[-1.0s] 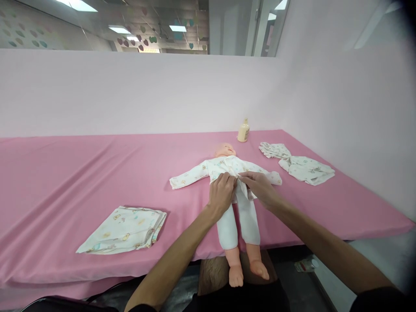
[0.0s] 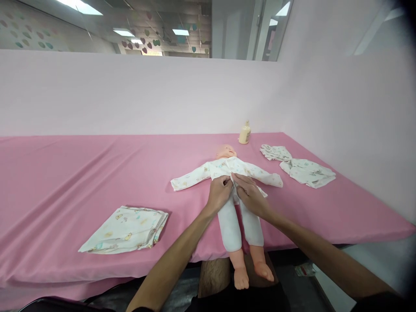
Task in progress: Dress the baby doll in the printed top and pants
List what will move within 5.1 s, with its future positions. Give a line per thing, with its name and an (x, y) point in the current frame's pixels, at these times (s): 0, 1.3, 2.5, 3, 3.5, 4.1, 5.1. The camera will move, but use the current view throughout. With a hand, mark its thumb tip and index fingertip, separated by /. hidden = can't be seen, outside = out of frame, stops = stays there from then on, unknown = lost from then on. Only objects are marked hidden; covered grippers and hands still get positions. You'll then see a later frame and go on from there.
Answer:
printed baby top: (228, 169) (227, 169) (227, 169) (227, 170) (227, 170) (228, 169) (231, 178)
left hand: (232, 181)/(230, 189) (235, 181)/(234, 186) (236, 177)/(236, 184) (233, 179)/(235, 185) (231, 179)/(234, 185) (234, 181)/(235, 187) (217, 210)/(219, 196)
right hand: (239, 186)/(228, 175) (242, 191)/(232, 177) (242, 193)/(232, 176) (241, 195)/(233, 177) (242, 196)/(233, 176) (246, 198)/(235, 180) (262, 202)/(262, 203)

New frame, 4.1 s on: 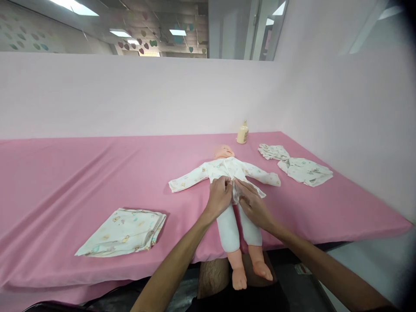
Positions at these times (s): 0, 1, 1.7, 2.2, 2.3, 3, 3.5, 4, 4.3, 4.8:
printed baby pants: (125, 233) (125, 233) (125, 233) (125, 233) (125, 233) (125, 233) (125, 233) (125, 229) (148, 244) outside
printed baby top: (226, 170) (228, 178) (230, 178) (230, 178) (229, 177) (231, 182) stops
left hand: (231, 182)/(232, 188) (214, 210)/(217, 197) (229, 207)/(233, 206) (228, 206)/(228, 203) (227, 205)/(229, 205) (217, 220)/(214, 205) (206, 221)/(205, 214) (146, 238)/(136, 235) (143, 250)/(142, 247) unknown
right hand: (243, 198)/(233, 180) (260, 201)/(260, 202) (252, 203)/(246, 202) (245, 208)/(243, 209) (244, 207)/(243, 209) (264, 212)/(261, 202) (264, 217)/(261, 216) (285, 239)/(282, 234) (298, 266)/(293, 256) outside

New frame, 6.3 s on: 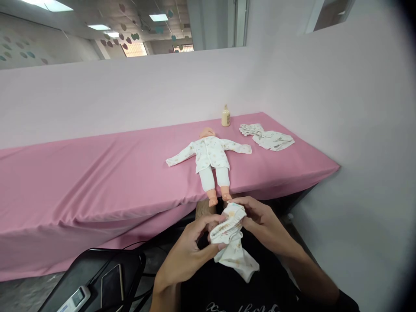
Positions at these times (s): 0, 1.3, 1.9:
printed baby pants: (231, 237) (235, 217) (227, 226)
left hand: (223, 244)/(224, 219) (213, 201)/(214, 195) (229, 208)/(234, 198)
right hand: (237, 217)/(228, 204) (268, 199)/(263, 197) (237, 217)/(234, 208)

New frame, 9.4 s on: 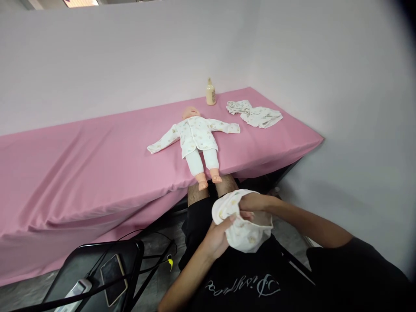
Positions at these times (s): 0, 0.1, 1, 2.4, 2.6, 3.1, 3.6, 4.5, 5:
printed baby pants: (240, 225) (231, 224) (212, 206) (208, 198) (207, 193) (203, 185) (198, 177) stops
left hand: (236, 214)/(246, 215) (219, 208)/(229, 209) (198, 192)/(200, 186) (193, 180)/(192, 170) (193, 179)/(195, 169) (191, 182)/(192, 173) (201, 188)/(197, 181) (191, 182)/(192, 183) (191, 181)/(189, 180)

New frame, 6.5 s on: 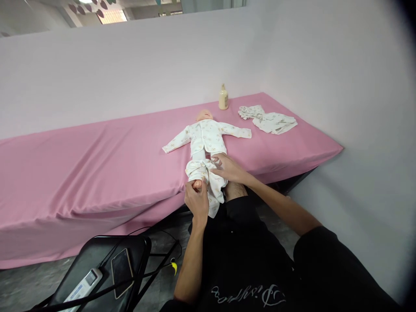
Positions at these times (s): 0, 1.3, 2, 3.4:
printed baby pants: (208, 179) (211, 177) (212, 189) (207, 182)
left hand: (204, 179)/(197, 183) (205, 184)/(193, 184) (224, 178)/(221, 173) (216, 196)/(209, 196)
right hand: (212, 170)/(211, 159) (222, 189)/(220, 191) (222, 195)/(222, 198) (211, 204)/(212, 200)

